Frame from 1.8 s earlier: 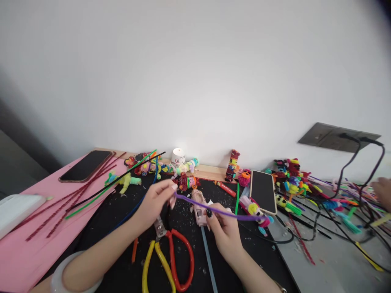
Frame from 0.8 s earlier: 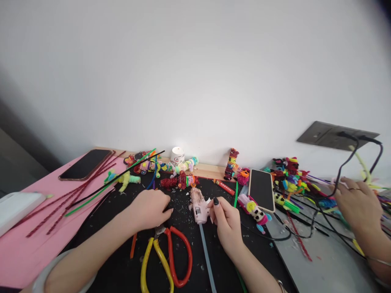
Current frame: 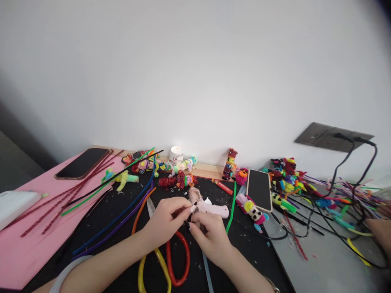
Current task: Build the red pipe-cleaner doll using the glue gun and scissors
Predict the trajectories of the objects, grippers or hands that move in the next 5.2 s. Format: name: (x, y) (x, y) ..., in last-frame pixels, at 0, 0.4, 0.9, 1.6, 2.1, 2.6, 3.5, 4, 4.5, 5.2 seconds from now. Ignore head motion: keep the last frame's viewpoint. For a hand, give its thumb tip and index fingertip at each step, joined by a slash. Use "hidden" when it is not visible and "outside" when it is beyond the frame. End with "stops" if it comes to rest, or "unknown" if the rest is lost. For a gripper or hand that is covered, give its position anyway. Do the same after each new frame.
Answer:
short black pipe cleaner piece: (190, 216) (187, 208) (190, 214) (186, 209) (193, 212) (196, 220) (196, 198) (193, 196) (182, 187) (198, 200)
red lighter: (223, 187) (223, 187) (223, 187) (223, 187) (223, 187) (223, 187) (223, 187) (221, 184) (227, 181) (222, 201)
left hand: (192, 207)/(191, 219) (185, 193)/(184, 206) (191, 202)/(188, 215) (182, 190)/(181, 202) (193, 203)/(184, 218) (200, 230)/(186, 233) (189, 196)/(182, 210) (185, 189)/(181, 204) (180, 184)/(177, 200) (196, 208)/(190, 223)
right hand: (191, 223)/(191, 232) (193, 224)/(195, 237) (189, 227)/(195, 237) (190, 230)/(196, 240) (200, 213)/(195, 209) (199, 216)/(202, 228) (226, 184)/(225, 190) (228, 189)/(223, 187) (222, 184)/(219, 180) (206, 196)/(206, 201)

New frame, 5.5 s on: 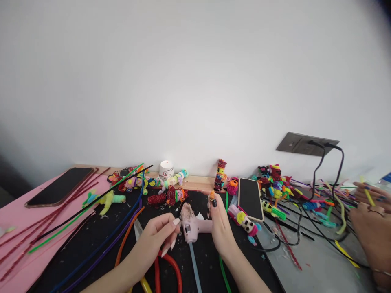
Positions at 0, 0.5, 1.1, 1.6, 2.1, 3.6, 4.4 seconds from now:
short black pipe cleaner piece: (181, 212) (184, 210) (179, 204) (168, 189) (169, 196) (190, 222) (190, 223)
red lighter: (212, 203) (206, 209) (183, 224) (201, 220) (207, 217) hidden (205, 224)
left hand: (182, 218)/(175, 236) (183, 220)/(176, 240) (175, 218)/(181, 227) (168, 204)/(169, 213) (167, 205)/(166, 216) (186, 232)/(180, 254) (187, 233)/(179, 255)
right hand: (211, 203)/(205, 197) (208, 201)/(200, 213) (188, 219)/(188, 234) (207, 205)/(200, 222) (212, 201)/(204, 215) unknown

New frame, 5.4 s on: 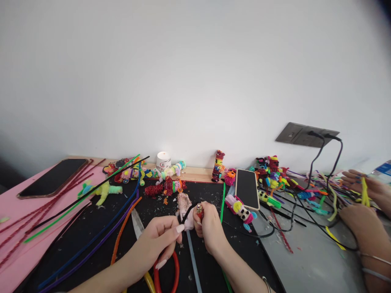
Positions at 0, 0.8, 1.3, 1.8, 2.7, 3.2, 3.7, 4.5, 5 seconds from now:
short black pipe cleaner piece: (186, 213) (186, 213) (187, 214) (186, 214) (187, 214) (186, 213) (184, 206) stops
left hand: (183, 223)/(176, 243) (182, 222)/(175, 242) (183, 223)/(176, 244) (184, 223)/(176, 244) (184, 223)/(175, 243) (183, 223)/(175, 243) (181, 216)/(175, 235) stops

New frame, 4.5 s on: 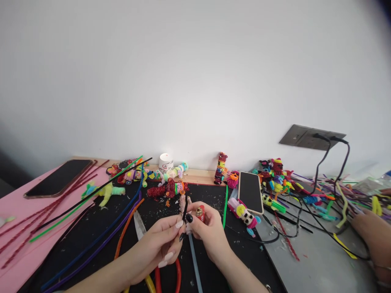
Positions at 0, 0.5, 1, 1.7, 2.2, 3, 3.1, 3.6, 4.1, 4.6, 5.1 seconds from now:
short black pipe cleaner piece: (185, 208) (186, 209) (191, 208) (180, 202) (182, 204) (183, 206) (184, 207) (184, 208) (183, 206) stops
red lighter: (200, 216) (202, 213) (203, 213) (206, 209) (203, 216) (205, 213) (205, 213) (208, 212) (204, 214) (201, 219) (204, 212)
left hand: (184, 220)/(179, 238) (185, 220)/(179, 237) (184, 219)/(180, 235) (177, 215)/(174, 232) (178, 216)/(174, 233) (177, 217)/(174, 234) (177, 218)/(175, 235) (178, 218)/(175, 236) (176, 217)/(173, 235) (173, 213)/(171, 231) (176, 217)/(172, 234)
right hand: (186, 217)/(187, 213) (185, 219)/(185, 216) (185, 217)/(192, 221) (191, 208)/(197, 217) (184, 215)/(186, 223) (187, 210)/(189, 220) (185, 213)/(190, 221) (191, 208)/(188, 222) (185, 214)/(189, 223) (181, 222)/(186, 230) (188, 212)/(189, 208)

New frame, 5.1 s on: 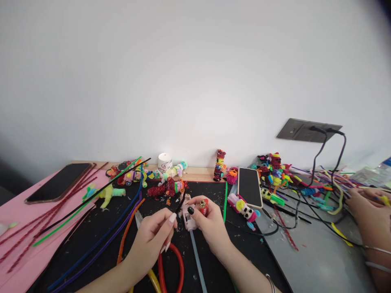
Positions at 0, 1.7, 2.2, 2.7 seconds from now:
short black pipe cleaner piece: (181, 203) (188, 218) stops
left hand: (176, 214)/(173, 231) (180, 230)/(175, 250) (181, 233)/(174, 255) (181, 233)/(174, 254)

